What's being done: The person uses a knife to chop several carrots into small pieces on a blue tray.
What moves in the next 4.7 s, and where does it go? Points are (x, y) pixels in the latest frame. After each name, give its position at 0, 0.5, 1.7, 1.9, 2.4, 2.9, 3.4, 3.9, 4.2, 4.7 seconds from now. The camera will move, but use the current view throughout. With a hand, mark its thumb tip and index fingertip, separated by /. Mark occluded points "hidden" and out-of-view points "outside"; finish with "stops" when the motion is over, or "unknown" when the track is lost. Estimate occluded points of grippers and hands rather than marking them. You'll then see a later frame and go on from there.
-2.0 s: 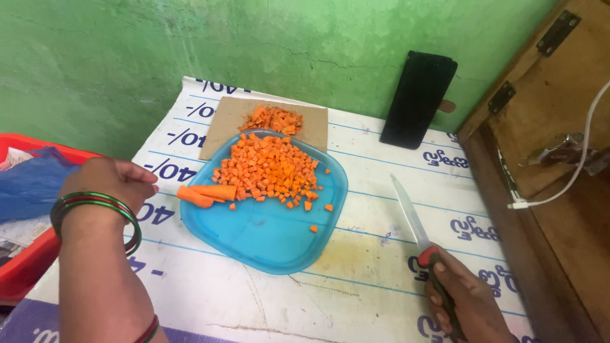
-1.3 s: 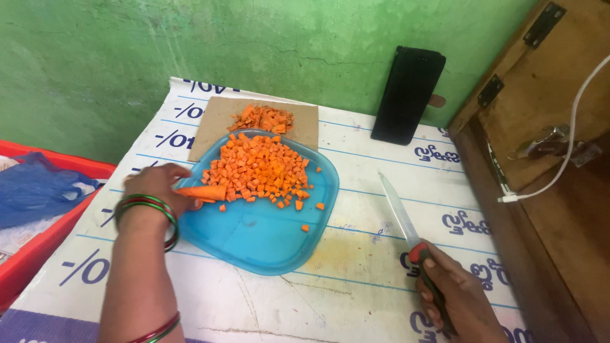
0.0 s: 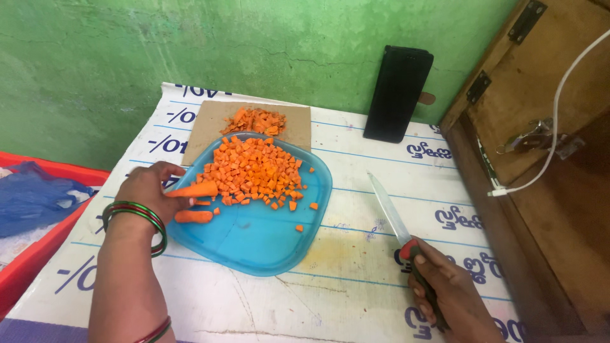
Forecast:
knife with red and black handle: (402, 236) (403, 236) (413, 227) (413, 230) (412, 229) (399, 285) (394, 284) (392, 285) (394, 285) (383, 278)
long tapered carrot piece: (194, 191) (209, 195) (195, 187) stops
thin carrot strip: (201, 203) hidden hidden (201, 201) hidden hidden hidden (362, 231) stops
left hand: (190, 202)/(180, 177) (213, 208)/(206, 195) (212, 178)/(216, 177) (198, 210)/(195, 195) (291, 192)/(286, 187) (353, 239)/(354, 234) (348, 234)/(352, 233) (348, 229)/(349, 231) stops
right hand: (417, 256)/(415, 250) (417, 254)/(411, 249) (427, 243)/(412, 245) (428, 245)/(413, 248) (426, 247)/(409, 245) (414, 316)/(417, 282) (410, 323)/(409, 289) (412, 325)/(407, 290) (416, 321)/(410, 282) (397, 337)/(393, 282)

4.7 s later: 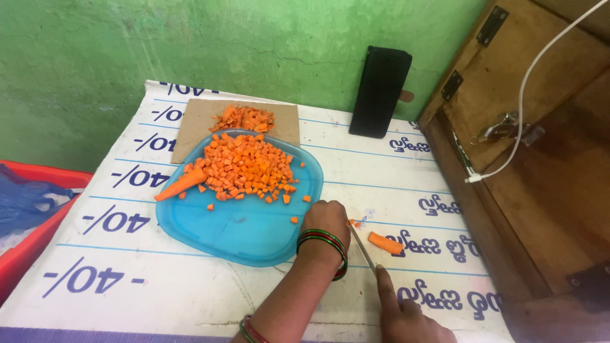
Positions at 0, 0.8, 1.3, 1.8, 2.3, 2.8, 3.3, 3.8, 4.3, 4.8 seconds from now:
knife with red and black handle: (373, 267) (375, 276) (369, 272) (382, 287) (373, 276) (368, 285) (370, 283) (370, 285) (399, 292) (400, 293)
left hand: (339, 224)/(339, 221) (335, 222)/(334, 208) (327, 231)/(331, 231) (326, 229)/(327, 228) (326, 228)/(326, 228) (327, 228)/(328, 228) (326, 231)/(326, 230) (325, 230)/(326, 228) (348, 247)/(348, 212) (355, 235)/(355, 232)
right hand: (388, 320)/(382, 270) (392, 313)/(386, 273) (384, 316)/(378, 265) (407, 331)/(396, 288) (390, 314)/(380, 269) (391, 340)/(379, 293) (385, 321)/(376, 272) (395, 335)/(381, 285) (426, 329)/(422, 309) (427, 325)/(424, 302)

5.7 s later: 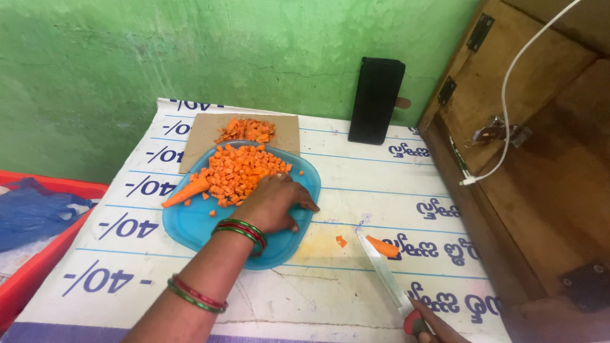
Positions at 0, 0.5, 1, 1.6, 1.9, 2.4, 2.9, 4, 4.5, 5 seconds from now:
knife with red and black handle: (395, 291) (398, 291) (399, 288) (400, 289) (420, 287) (441, 273) (380, 259) (382, 253) (383, 258) (384, 258)
short blunt carrot piece: (383, 247) (383, 247) (383, 247) (383, 247) (383, 247) hidden hidden (341, 219) (345, 224) (349, 224)
left hand: (293, 234)/(316, 209) (312, 209)/(320, 209) (290, 196)/(293, 193) (325, 216)/(324, 221) (296, 180)/(298, 174) (364, 236)/(363, 232) (341, 222)/(330, 212) (344, 221)/(335, 217) (345, 228)/(339, 210) (355, 235)/(342, 210)
right hand: (424, 328)/(415, 303) (425, 334)/(418, 304) (427, 327)/(423, 304) (429, 324)/(425, 302) (440, 319)/(438, 301) (463, 316)/(456, 300) (394, 287)/(395, 270) (390, 281)/(398, 259) (399, 289)/(405, 259) (399, 290)/(401, 256)

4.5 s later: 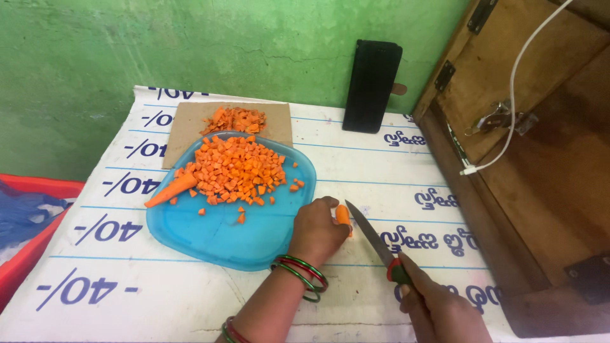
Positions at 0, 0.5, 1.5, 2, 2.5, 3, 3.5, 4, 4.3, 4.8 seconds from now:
knife with red and black handle: (385, 254) (386, 254) (369, 255) (363, 249) (358, 244) (352, 251) (359, 246) (370, 258) (374, 261) (387, 267)
left hand: (344, 224)/(337, 204) (355, 231)/(341, 204) (352, 229)/(339, 210) (351, 230)/(336, 207) (349, 232)/(340, 213) (345, 239)/(337, 207) (347, 234)/(330, 206) (345, 229)/(340, 218) (344, 233)/(336, 222) (357, 235)/(348, 223)
right hand: (402, 287)/(407, 254) (403, 288)/(404, 252) (391, 303)/(380, 253) (382, 297)/(372, 245) (369, 294)/(368, 240) (365, 304)/(368, 248) (383, 287)/(377, 246) (386, 298)/(381, 256) (392, 306)/(385, 262) (407, 309)/(397, 265)

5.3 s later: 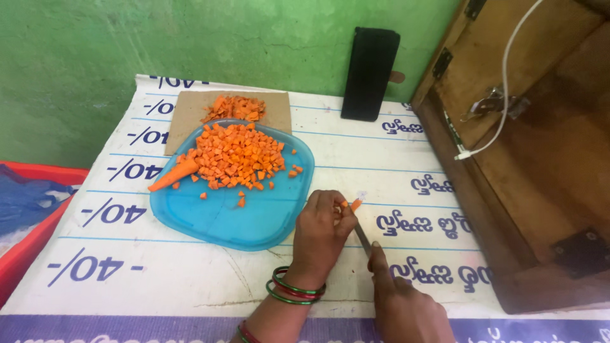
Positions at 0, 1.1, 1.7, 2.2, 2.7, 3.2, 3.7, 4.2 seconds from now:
knife with red and black handle: (367, 247) (402, 251) (406, 248) (385, 243) (377, 244) (372, 242) (365, 247) (365, 241)
short blunt carrot piece: (343, 205) (334, 202) (307, 202) hidden hidden hidden hidden hidden
thin carrot strip: (356, 205) (356, 205) (364, 204) (342, 200) stops
left hand: (349, 211)/(346, 208) (341, 212)/(331, 202) (360, 220)/(355, 212) (327, 211)/(329, 207) (326, 209)/(329, 206) (323, 211)/(327, 208) (326, 210)/(328, 207) (320, 211)/(324, 207)
right hand: (381, 283)/(376, 243) (409, 282)/(412, 270) (415, 279)/(419, 271) (394, 274)/(402, 243) (389, 283)/(387, 243) (386, 278)/(385, 243) (380, 284)/(377, 243) (381, 277)/(376, 244)

